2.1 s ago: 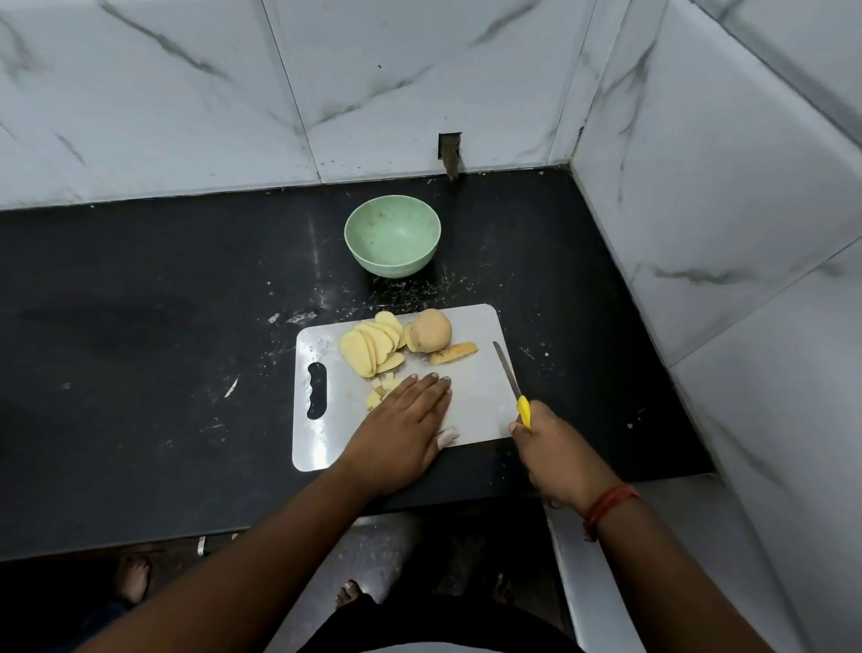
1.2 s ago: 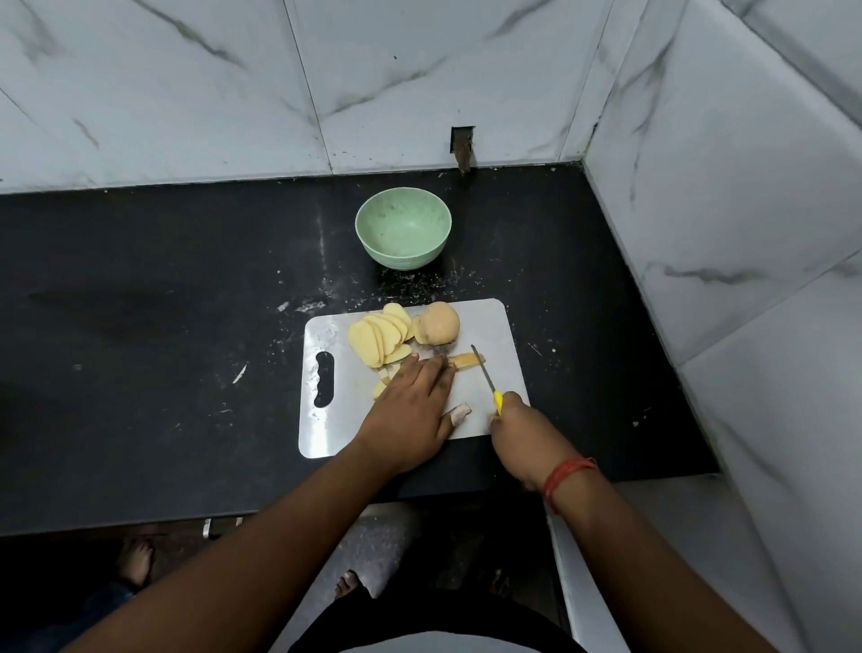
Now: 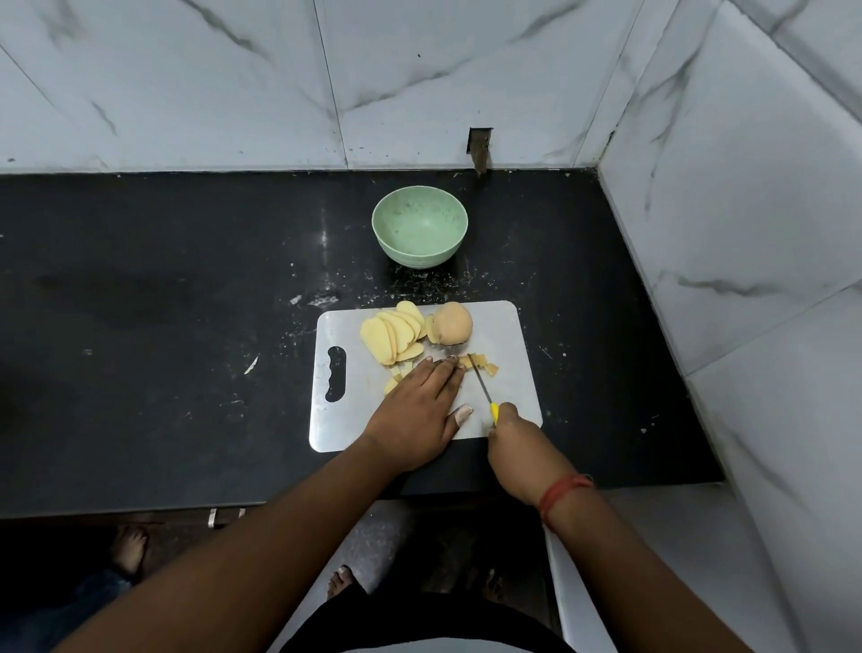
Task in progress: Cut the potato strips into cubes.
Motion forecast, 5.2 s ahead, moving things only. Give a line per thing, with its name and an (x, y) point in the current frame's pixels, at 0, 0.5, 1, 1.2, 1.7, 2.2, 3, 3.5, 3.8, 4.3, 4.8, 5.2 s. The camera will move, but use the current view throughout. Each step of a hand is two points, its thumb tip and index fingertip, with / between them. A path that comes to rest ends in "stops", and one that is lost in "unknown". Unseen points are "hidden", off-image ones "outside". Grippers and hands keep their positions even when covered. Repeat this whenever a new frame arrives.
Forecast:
yellow-handled knife: (492, 403) (498, 418) (480, 398) (493, 425) (535, 397) (516, 384) (518, 379) (522, 373) (527, 374) (514, 398) (504, 404) (525, 431)
narrow bunch of brown potato strips: (473, 362) (472, 363) (472, 362) (472, 364) hidden hidden (441, 366) stops
potato end slice with skin: (432, 329) (432, 329) (432, 329) (432, 329) (432, 329) (432, 329) (435, 326) (472, 355) (486, 375) stops
left hand: (464, 404)/(454, 366) (463, 405)/(453, 368) (461, 405)/(450, 371) (461, 406)/(448, 372) (506, 406)/(500, 367) (451, 392)/(447, 365) (434, 367)/(428, 340) (469, 387)/(471, 365) (484, 398)/(482, 374) (475, 419)/(476, 385) stops
right hand: (501, 432)/(501, 423) (501, 443)/(502, 438) (491, 430)/(491, 418) (496, 446)/(500, 446) (521, 418)/(526, 426) (508, 405)/(505, 402) (506, 399)/(510, 408) (510, 393)/(513, 406) (513, 394)/(516, 404) (506, 416)/(513, 422) (509, 426)/(511, 421) (521, 453)/(525, 453)

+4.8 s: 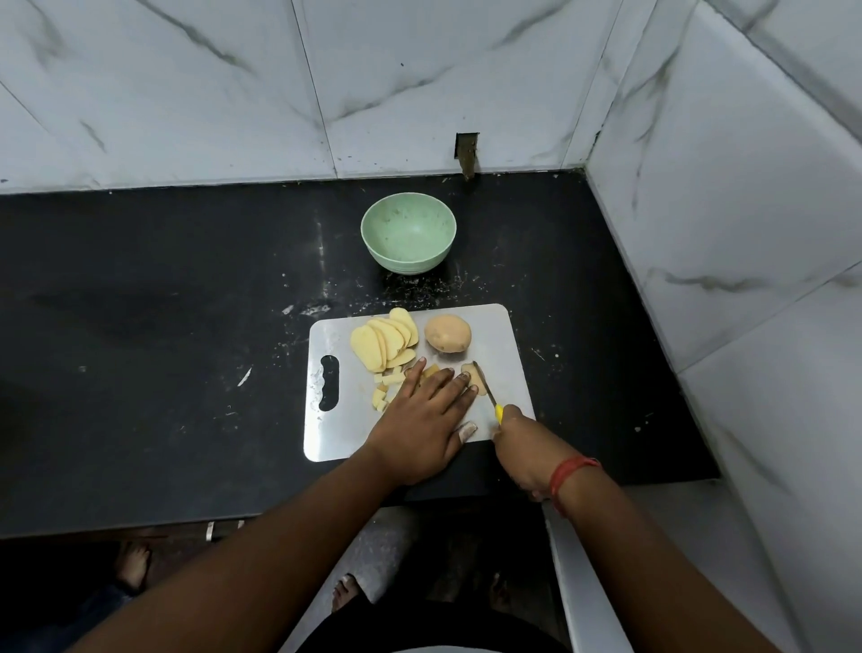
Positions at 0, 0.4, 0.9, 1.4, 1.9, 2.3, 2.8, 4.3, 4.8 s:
yellow-handled knife: (497, 407) (519, 433) (491, 403) (512, 446) (496, 368) (474, 385) (500, 385) (507, 422) (503, 441)
left hand: (469, 424)/(467, 388) (468, 423)/(465, 384) (468, 424)/(463, 383) (470, 425)/(464, 383) (466, 423)/(467, 384) (444, 398)/(451, 385) (447, 416)/(457, 386) (471, 435)/(460, 393) (480, 442)/(468, 394)
right hand: (503, 429)/(505, 423) (515, 455)/(520, 455) (502, 434)/(505, 416) (509, 469)/(514, 473) (487, 401)/(485, 390) (456, 422)/(452, 409) (500, 405)/(503, 393) (503, 447)/(509, 448) (501, 489)/(511, 466)

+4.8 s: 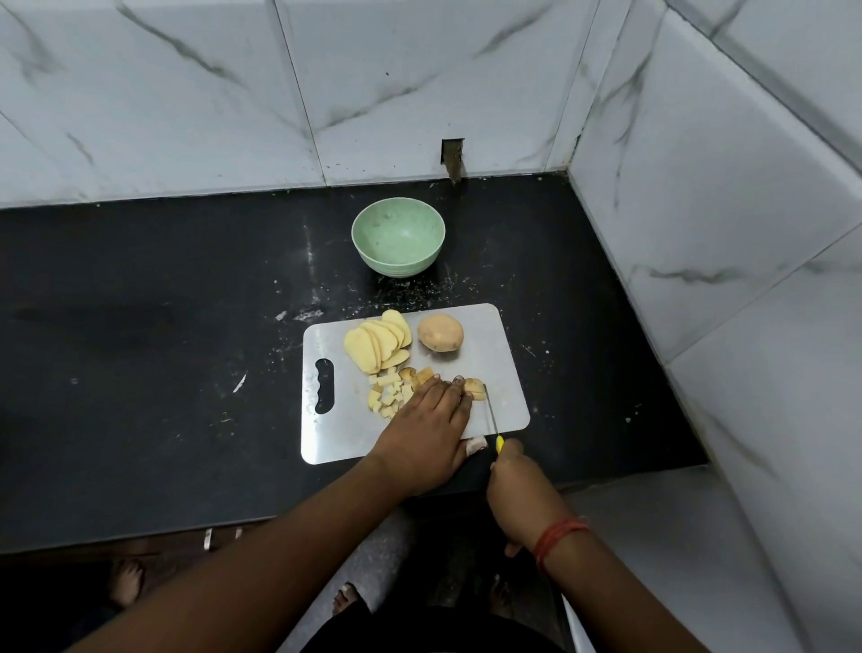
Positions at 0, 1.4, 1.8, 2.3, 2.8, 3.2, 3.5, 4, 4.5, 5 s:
yellow-handled knife: (498, 436) (506, 446) (482, 419) (487, 451) (479, 419) (483, 445) (512, 442) (530, 401) (487, 372) (461, 369)
potato end slice with skin: (473, 389) (469, 386) (468, 387) (468, 389) (468, 390) (468, 390) (468, 390) (454, 389) (441, 389) (441, 389)
left hand: (476, 438)/(462, 393) (468, 431)/(461, 393) (457, 436)/(452, 394) (466, 435)/(451, 393) (464, 434)/(452, 391) (464, 433)/(452, 393) (467, 431)/(450, 395) (467, 419)/(457, 385) (387, 373)/(375, 342) (366, 380)/(348, 338)
right hand: (498, 484)/(507, 461) (508, 476)/(509, 475) (459, 500)/(489, 494) (472, 504)/(480, 511) (459, 493)/(491, 500) (458, 519)/(495, 514) (510, 462)/(515, 470) (524, 422)/(528, 431) (483, 394)/(485, 399) (458, 391)/(460, 397)

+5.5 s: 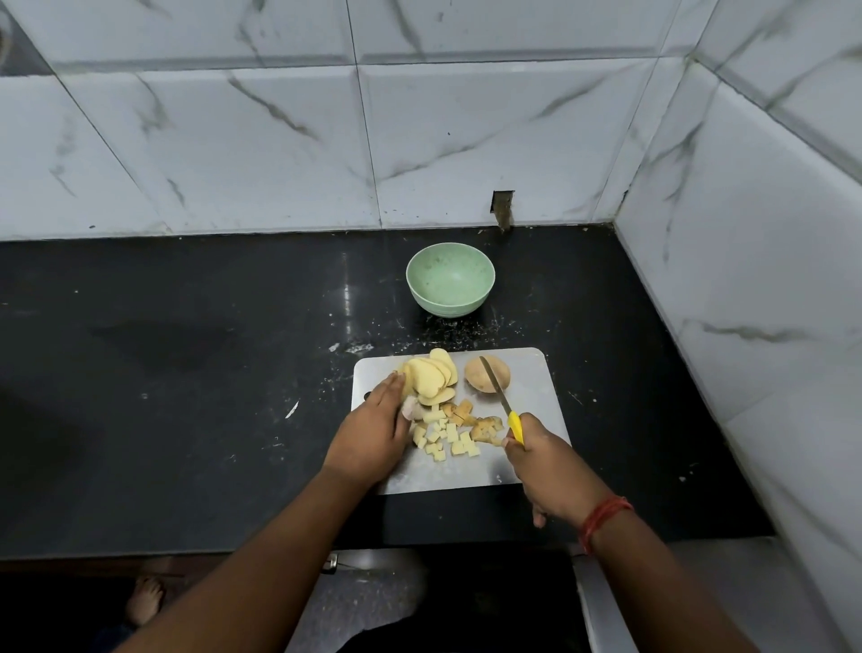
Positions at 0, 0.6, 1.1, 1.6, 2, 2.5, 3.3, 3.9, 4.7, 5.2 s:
yellow-handled knife: (512, 413) (529, 432) (592, 448) (583, 466) (556, 439) (550, 440) (581, 489) (547, 444) (541, 434) (573, 501)
large oval pale potato slice: (403, 377) (388, 374) (535, 424) (528, 426) stops
left hand: (411, 401)/(401, 373) (393, 385)/(387, 386) (550, 451)/(534, 418) (533, 483)/(521, 445) (527, 474)/(522, 439) (524, 475)/(519, 431) (532, 472)/(521, 428) (525, 476)/(519, 435) stops
right hand: (506, 435)/(506, 440) (522, 455)/(522, 459) (579, 468)/(584, 481) (579, 488)/(581, 492) (565, 461)/(563, 456) (560, 463)/(556, 455) (587, 523)/(590, 515) (549, 484)/(545, 488) (553, 477)/(544, 454) (580, 531)/(578, 526)

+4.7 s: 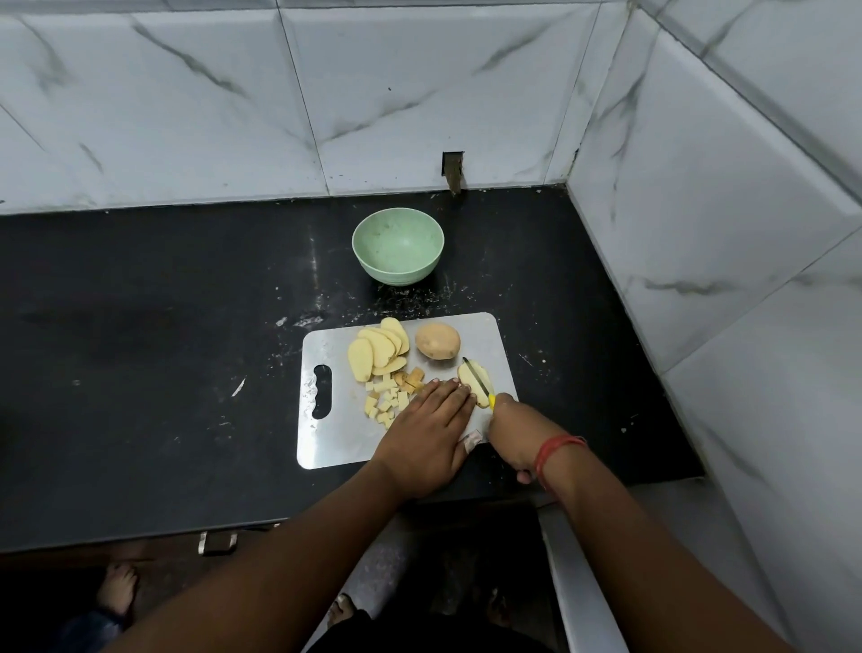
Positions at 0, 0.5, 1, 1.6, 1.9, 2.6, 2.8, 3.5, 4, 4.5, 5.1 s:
yellow-handled knife: (490, 396) (519, 457) (487, 400) (508, 441) (528, 437) (487, 363) (493, 359) (501, 361) (506, 358) (502, 362) (517, 362)
left hand: (475, 431)/(469, 396) (474, 431)/(468, 396) (471, 430)/(468, 395) (473, 430)/(467, 395) (474, 431)/(468, 395) (472, 421)/(471, 393) (479, 425)/(475, 396) (472, 421)/(457, 388) (466, 420)/(453, 390) (463, 420)/(453, 388) (477, 424)/(473, 385)
right hand: (501, 436)/(494, 415) (525, 484)/(525, 480) (500, 434)/(495, 413) (515, 468)/(515, 457) (528, 459)/(534, 462) (489, 389)/(495, 374) (509, 389)/(499, 379) (509, 381)/(506, 371) (504, 378)/(512, 374) (501, 377)/(505, 368) (511, 375)/(514, 373)

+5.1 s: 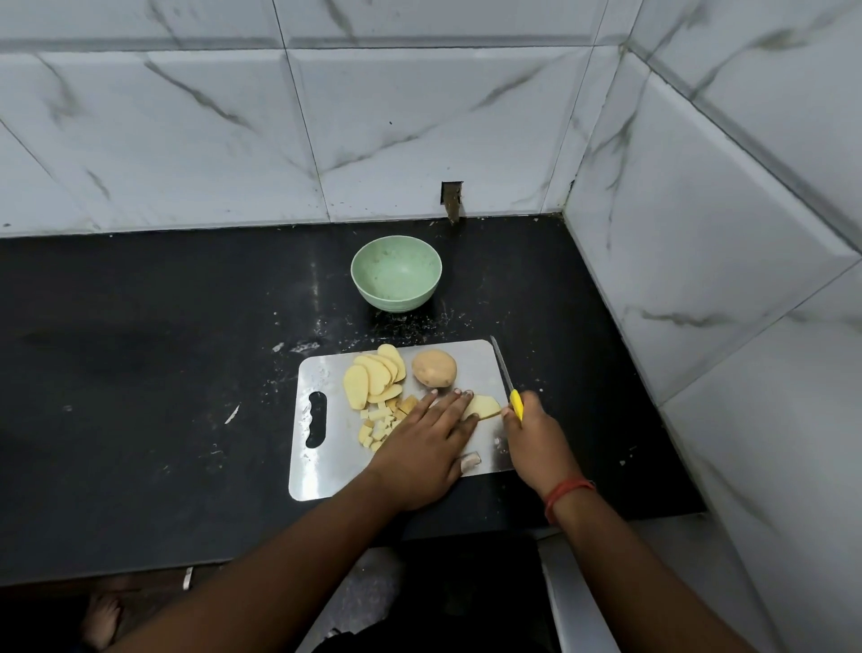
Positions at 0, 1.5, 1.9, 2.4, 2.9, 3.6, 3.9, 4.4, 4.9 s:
yellow-handled knife: (513, 392) (512, 472) (491, 430) (504, 452) (501, 470) (491, 463) (489, 446) (478, 440) (493, 471)
right hand: (507, 406)/(510, 403) (515, 502)/(514, 494) (499, 466)/(501, 444) (503, 475)/(507, 471) (502, 503)/(503, 491) (495, 487)/(496, 481) (492, 468)/(494, 464) (486, 469)/(487, 455) (497, 496)/(495, 490)

